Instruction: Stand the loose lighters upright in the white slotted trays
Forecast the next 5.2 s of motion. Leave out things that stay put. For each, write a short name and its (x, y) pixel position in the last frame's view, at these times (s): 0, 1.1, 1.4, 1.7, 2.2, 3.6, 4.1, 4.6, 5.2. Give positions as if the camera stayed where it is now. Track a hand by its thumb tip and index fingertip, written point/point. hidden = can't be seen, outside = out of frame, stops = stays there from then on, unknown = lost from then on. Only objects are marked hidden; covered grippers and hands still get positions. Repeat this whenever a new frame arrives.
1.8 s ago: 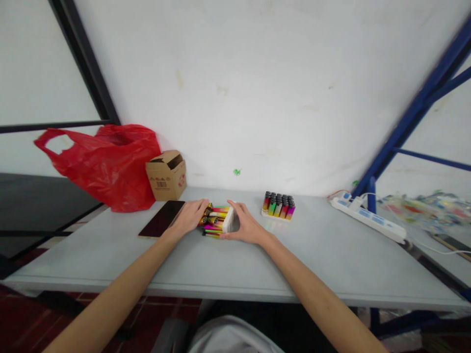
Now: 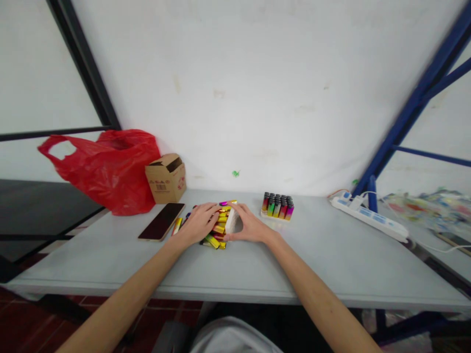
white slotted tray: (230, 223) (303, 204) (302, 206) (301, 205) (303, 204) (296, 205) stops
white slotted tray: (276, 218) (276, 218) (276, 218) (277, 217) (277, 217) (239, 210) stops
bunch of colorful lighters: (217, 228) (218, 225) (207, 221) (207, 221) (207, 221) (207, 221) (207, 221) (207, 221) hidden
bunch of colorful lighters: (278, 206) (278, 206) (278, 206) (283, 205) (284, 206) (227, 218) (225, 212) (228, 213) (228, 216)
left hand: (217, 214)/(223, 210) (216, 205)/(219, 205) (269, 212)/(271, 191) (289, 219)/(290, 196) (296, 211)/(287, 198) (242, 194)/(240, 198) (219, 194)/(219, 202) (212, 200)/(220, 201) (239, 205)/(240, 202)
right hand: (223, 242)/(226, 203) (294, 210)/(304, 198) (293, 213)/(302, 205) (294, 212)/(299, 205) (301, 203)/(302, 199) (232, 229)/(240, 191) stops

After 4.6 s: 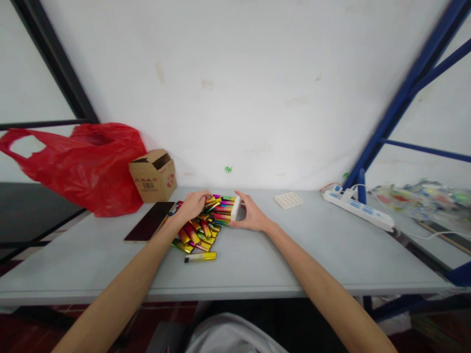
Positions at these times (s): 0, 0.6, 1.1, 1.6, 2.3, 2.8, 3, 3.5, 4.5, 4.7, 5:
white slotted tray: (288, 200) (288, 200) (288, 200) (288, 200) (288, 200) (288, 200) (288, 200) (288, 200) (292, 208) (289, 210) (274, 210)
white slotted tray: (235, 209) (233, 208) (238, 210) (238, 210) (238, 210) (258, 195) (258, 195) (261, 196) stops
bunch of colorful lighters: (221, 210) (221, 213) (225, 215) (226, 214) (224, 213) (228, 214) (229, 215) stops
left hand: (204, 198)/(213, 199) (232, 202)/(234, 199) (225, 199)/(226, 202) (224, 202)/(227, 203) (231, 208)/(230, 210) (225, 206)/(224, 210) (227, 207)/(226, 211) (230, 208)/(230, 211) (239, 220)/(239, 214) stops
right hand: (228, 227)/(234, 190) (227, 228)/(234, 190) (231, 229)/(236, 192) (232, 228)/(236, 192) (232, 229)/(234, 195) (249, 205)/(261, 183) (249, 201)/(261, 187) (264, 195)/(274, 187) (263, 202)/(266, 192) (266, 199)/(266, 196) (266, 196)/(266, 191)

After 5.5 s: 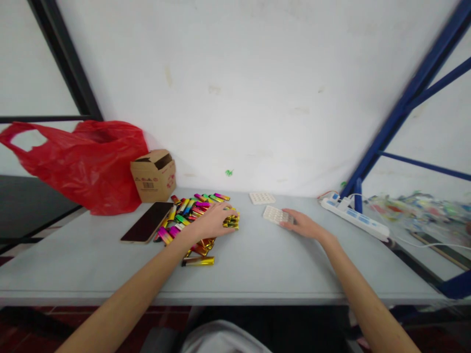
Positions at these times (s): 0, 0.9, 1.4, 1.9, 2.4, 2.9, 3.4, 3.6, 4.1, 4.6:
white slotted tray: (269, 216) (258, 217) (260, 217) (259, 217) (261, 217) (261, 216) (261, 216) (261, 218) (268, 207) (258, 219)
purple and gold lighter: (222, 196) (222, 196) (222, 196) (222, 196) (222, 196) (223, 196) (223, 195) (226, 190) (232, 189) (237, 200)
left hand: (233, 230)/(237, 218) (200, 196)/(198, 192) (197, 205)/(205, 199) (214, 201)/(214, 200) (214, 202)/(211, 199) unknown

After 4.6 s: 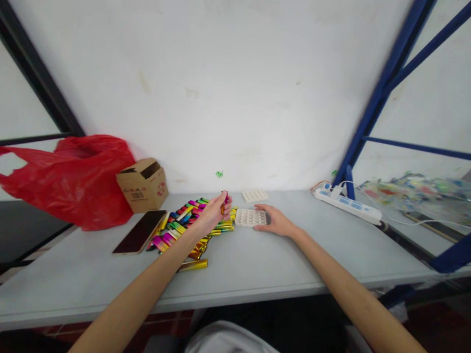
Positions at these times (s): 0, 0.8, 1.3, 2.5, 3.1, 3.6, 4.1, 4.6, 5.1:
purple and gold lighter: (224, 201) (225, 204) (225, 204) (259, 205) (262, 204) stops
left hand: (230, 191)/(231, 200) (225, 197)/(226, 206) (227, 196)/(227, 206) (263, 206)/(262, 204) (267, 205)/(268, 200) (266, 205)/(265, 202) (265, 207)/(265, 206) (266, 209)/(264, 209) (233, 217)/(227, 217)
right hand: (256, 229)/(255, 206) (259, 234)/(257, 206) (264, 232)/(262, 204) (264, 230)/(263, 200) (263, 231)/(265, 196) (263, 231)/(266, 196) (263, 230)/(266, 196) (263, 230)/(266, 196) (261, 232)/(261, 204)

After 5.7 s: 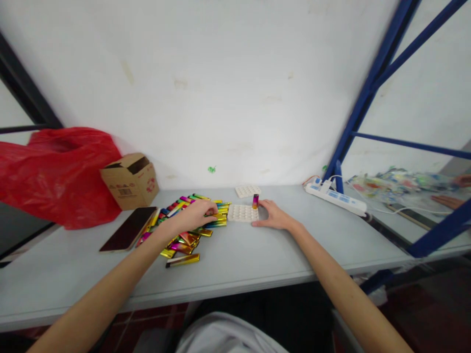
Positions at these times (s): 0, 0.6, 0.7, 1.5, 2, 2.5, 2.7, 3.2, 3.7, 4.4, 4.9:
green and gold lighter: (214, 218) (217, 189) (217, 193) (219, 201) (218, 202) (236, 202) (248, 201) (255, 202) stops
left hand: (218, 217)/(215, 216) (223, 184)/(222, 191) (224, 185)/(223, 195) (220, 194)/(219, 205) (218, 194)/(219, 203) (240, 198)/(239, 198) (253, 197)/(250, 195) (256, 199)/(256, 198) (260, 202)/(255, 199) (217, 206)/(215, 208) (217, 209)/(214, 212)

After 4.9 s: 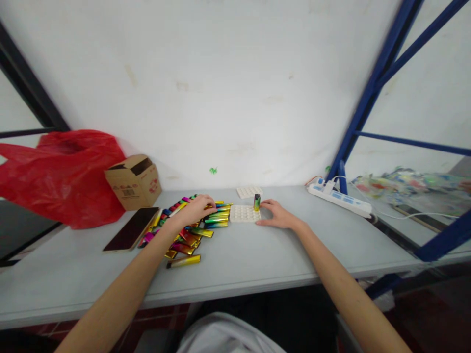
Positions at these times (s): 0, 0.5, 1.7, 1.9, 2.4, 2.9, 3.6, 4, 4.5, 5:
blue and gold lighter: (218, 208) (216, 194) (220, 201) (220, 201) (223, 201) (242, 199) (256, 205) stops
left hand: (219, 210)/(215, 213) (214, 193)/(213, 195) (224, 204)/(218, 210) (226, 202)/(219, 209) (231, 200)/(227, 204) (245, 200)/(245, 205) (259, 205)/(261, 202) (258, 206)/(261, 196) (199, 197)/(197, 198) (182, 211)/(177, 212)

